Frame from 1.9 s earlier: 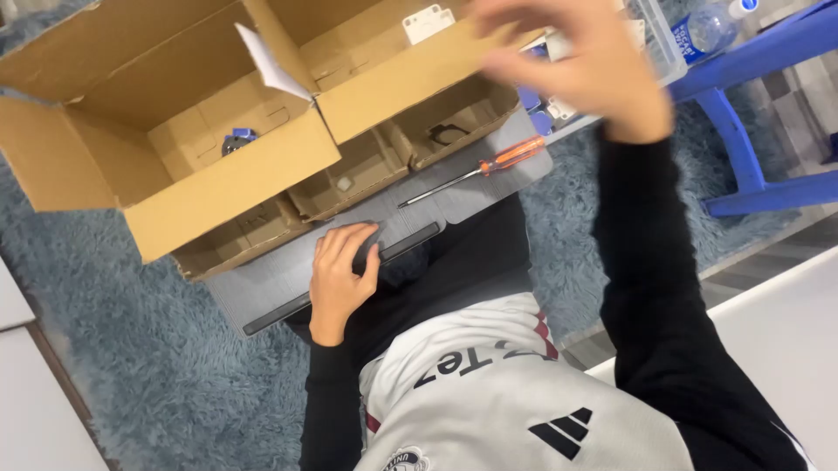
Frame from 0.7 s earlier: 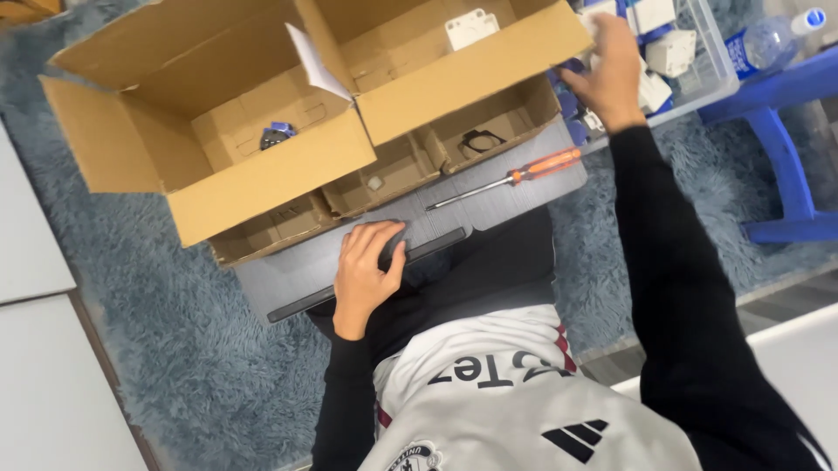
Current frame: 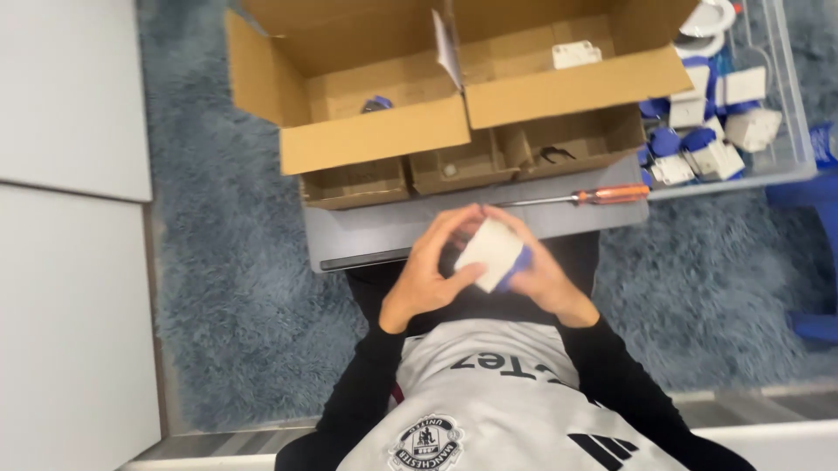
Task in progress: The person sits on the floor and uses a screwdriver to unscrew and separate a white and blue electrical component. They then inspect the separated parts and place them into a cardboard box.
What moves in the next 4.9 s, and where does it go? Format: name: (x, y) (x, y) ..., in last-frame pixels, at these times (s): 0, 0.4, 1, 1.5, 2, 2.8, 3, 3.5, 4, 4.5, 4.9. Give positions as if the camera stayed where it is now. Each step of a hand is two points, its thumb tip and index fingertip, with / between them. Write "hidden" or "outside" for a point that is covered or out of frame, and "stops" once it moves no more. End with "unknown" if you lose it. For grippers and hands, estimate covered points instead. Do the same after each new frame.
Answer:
white and blue electrical socket: (495, 255) (463, 268) (453, 231) (446, 224) stops
left hand: (485, 267)/(479, 209) (461, 285)/(457, 240) (444, 233)/(454, 218) (447, 225)/(447, 213) (456, 231)/(449, 210) (449, 235)/(459, 231) (448, 225)/(455, 221) (447, 233)/(460, 225) (460, 226)/(454, 210) (438, 227)/(451, 222) (441, 212)/(439, 194)
right hand: (489, 279)/(488, 205) (460, 289)/(463, 237) (452, 250)/(450, 207) (451, 242)/(447, 202) (456, 242)/(452, 202) stops

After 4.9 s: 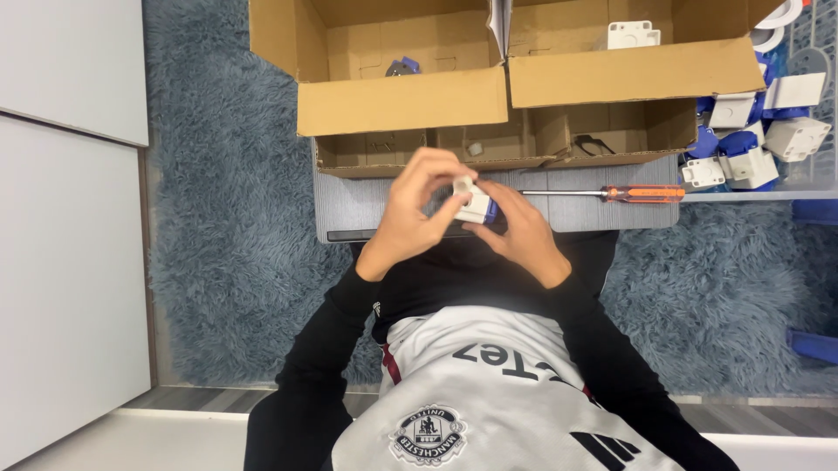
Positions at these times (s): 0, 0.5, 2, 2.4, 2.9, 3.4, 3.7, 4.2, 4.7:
orange-handled screwdriver: (602, 194) (602, 194) (602, 194) (599, 191) (616, 208) (591, 226) stops
small round white cap: (462, 186) (451, 163) (460, 150) (447, 149) stops
left hand: (469, 194)/(470, 175) (461, 171)/(450, 160) (476, 170)/(472, 167) (491, 222)/(480, 197) (497, 217)/(491, 189) stops
right hand: (469, 225)/(479, 182) (469, 225)/(479, 184) (538, 218)/(556, 180) (625, 201)/(637, 177) (653, 223)/(662, 208) (633, 233)/(632, 222) (629, 230)/(627, 220) (630, 221)/(621, 220) (618, 240)/(625, 224)

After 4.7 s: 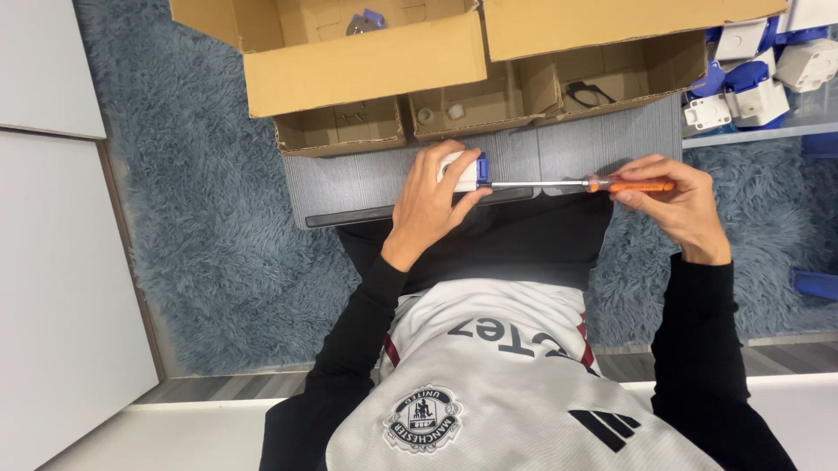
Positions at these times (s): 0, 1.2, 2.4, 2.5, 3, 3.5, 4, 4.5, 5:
right hand: (620, 199)/(627, 181) (627, 177)/(626, 171) (622, 186)/(625, 168) (621, 192)/(629, 169) (620, 184)/(624, 167) (627, 176)/(620, 174) (628, 176)/(619, 170) (617, 195)/(626, 167) (622, 192)/(636, 171)

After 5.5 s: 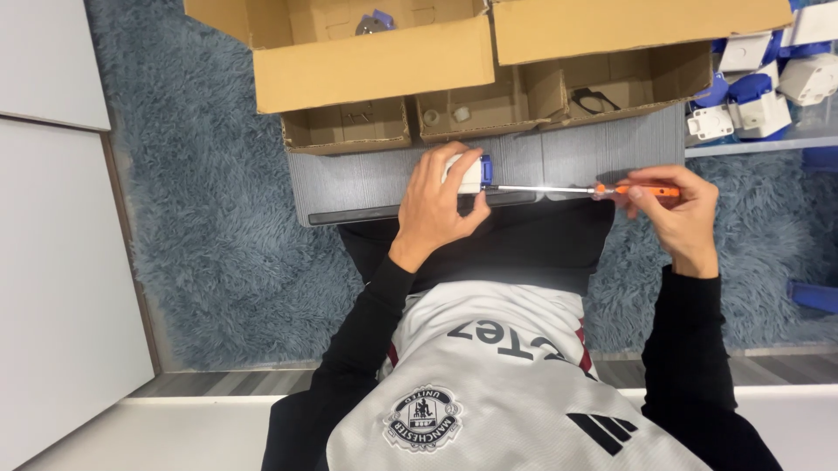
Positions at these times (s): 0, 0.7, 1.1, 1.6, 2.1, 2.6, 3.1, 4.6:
orange-handled screwdriver: (591, 191) (590, 191) (591, 192) (592, 191) (591, 192) (590, 193) (589, 192) (625, 171)
small metal screw: (491, 187) (491, 187) (491, 187) (491, 187) (491, 187) (491, 187) (491, 187) (414, 156)
left hand: (479, 190)/(477, 152) (479, 190)/(477, 152) (479, 189)/(477, 152) (479, 190)/(477, 153) (479, 190)/(477, 153) (480, 190)/(478, 152) (481, 190)/(479, 153) (417, 159)/(400, 158)
right hand: (628, 187)/(632, 178) (629, 189)/(634, 178) (634, 183)/(625, 179) (621, 206)/(635, 181) (619, 209)/(637, 183) (624, 192)/(629, 174) (633, 186)/(627, 183) (680, 192)/(684, 174)

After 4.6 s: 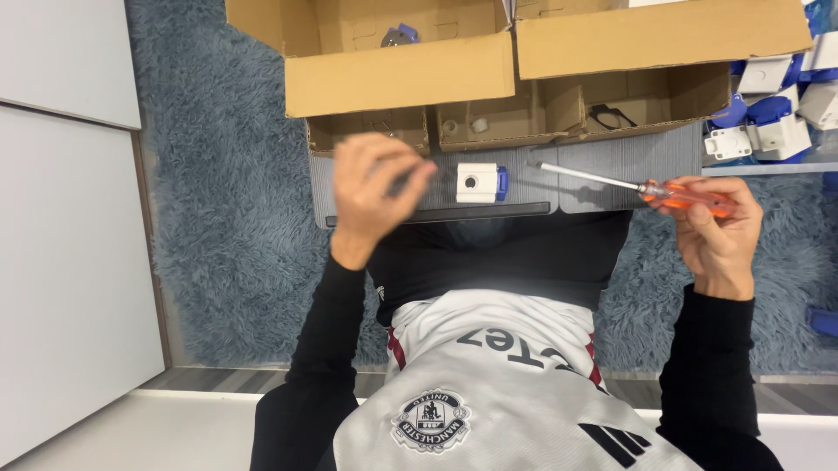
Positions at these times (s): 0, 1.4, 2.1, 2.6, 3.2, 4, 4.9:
orange-handled screwdriver: (638, 187) (605, 203) (600, 199) (600, 204) stops
left hand: (434, 166)/(417, 165) (504, 218)/(485, 186) (503, 218)/(503, 180) stops
right hand: (692, 210)/(697, 192) (665, 198)/(665, 195) (647, 196)/(644, 200) (654, 208)/(642, 193) (638, 216)/(645, 193) (635, 207)/(632, 196) (640, 210)/(646, 201)

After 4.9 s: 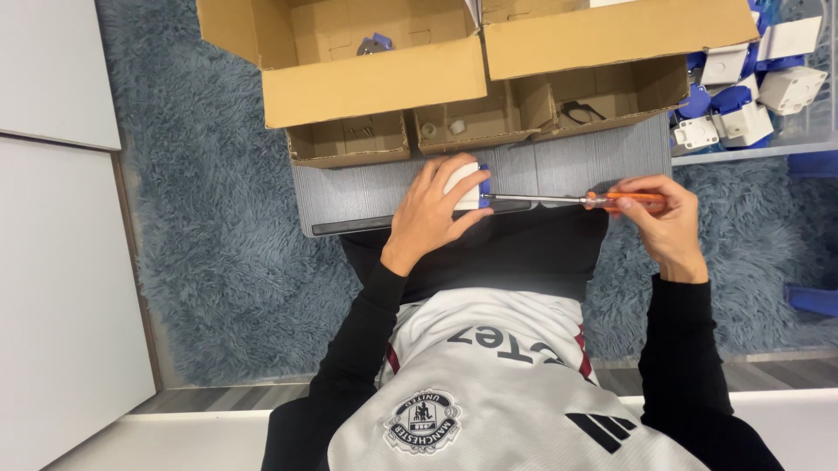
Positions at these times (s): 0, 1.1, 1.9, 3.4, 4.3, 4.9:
orange-handled screwdriver: (580, 200) (581, 200) (582, 199) (581, 194) (603, 185) (609, 182)
small metal screw: (486, 196) (486, 196) (486, 196) (484, 195) (406, 145) hidden
left hand: (490, 209)/(484, 173) (490, 207)/(484, 172) (489, 206)/(484, 173) (480, 200)/(484, 176) (407, 153)/(402, 154) (481, 207)/(461, 162)
right hand: (619, 199)/(623, 190) (620, 192)/(610, 188) (621, 191)/(618, 188) (620, 203)/(628, 183) (656, 196)/(659, 185) (673, 184)/(669, 175)

